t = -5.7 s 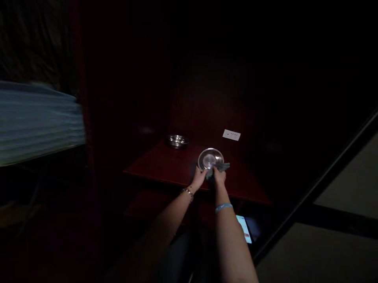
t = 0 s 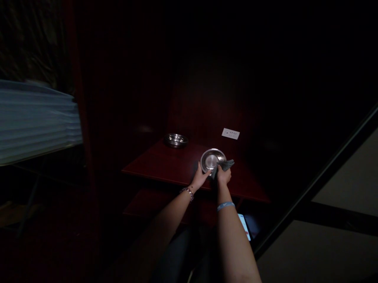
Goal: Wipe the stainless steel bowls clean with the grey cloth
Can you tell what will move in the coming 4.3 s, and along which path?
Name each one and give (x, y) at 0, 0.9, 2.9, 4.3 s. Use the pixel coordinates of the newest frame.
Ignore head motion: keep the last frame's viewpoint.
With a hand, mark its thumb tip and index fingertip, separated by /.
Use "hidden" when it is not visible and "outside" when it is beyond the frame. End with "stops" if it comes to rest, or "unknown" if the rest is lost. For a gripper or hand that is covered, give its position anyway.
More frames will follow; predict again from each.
stainless steel bowl: (213, 161) (215, 166) (215, 165) (216, 169)

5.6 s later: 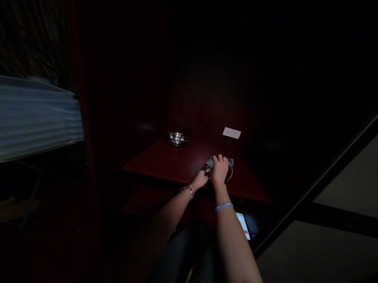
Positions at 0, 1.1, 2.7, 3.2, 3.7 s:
grey cloth: (219, 163) (226, 162) (227, 172) (230, 165) (221, 161)
right hand: (216, 163)/(213, 157) (226, 165)/(225, 160) (220, 168)/(221, 166) (226, 166)/(228, 164) (223, 166)/(219, 157)

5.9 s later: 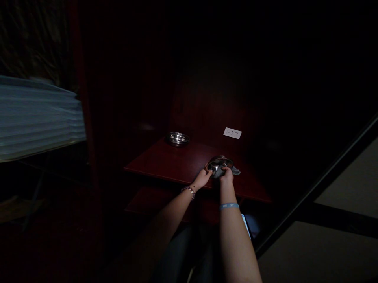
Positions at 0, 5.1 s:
stainless steel bowl: (219, 165) (211, 161)
grey cloth: (227, 171) (212, 161)
left hand: (213, 171)/(215, 169) (202, 159)/(205, 159)
right hand: (222, 168)/(224, 166) (214, 164)/(211, 154)

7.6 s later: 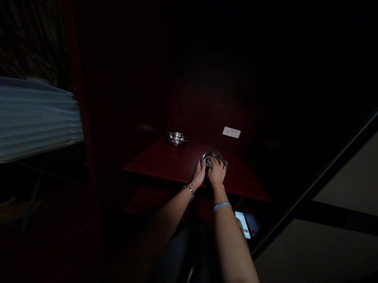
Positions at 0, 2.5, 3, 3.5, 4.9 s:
grey cloth: (215, 161) (223, 162) (225, 155) (220, 156) hidden
right hand: (212, 168)/(211, 157) (226, 159)/(217, 158) (227, 156)/(219, 152) (225, 155)/(218, 153) unknown

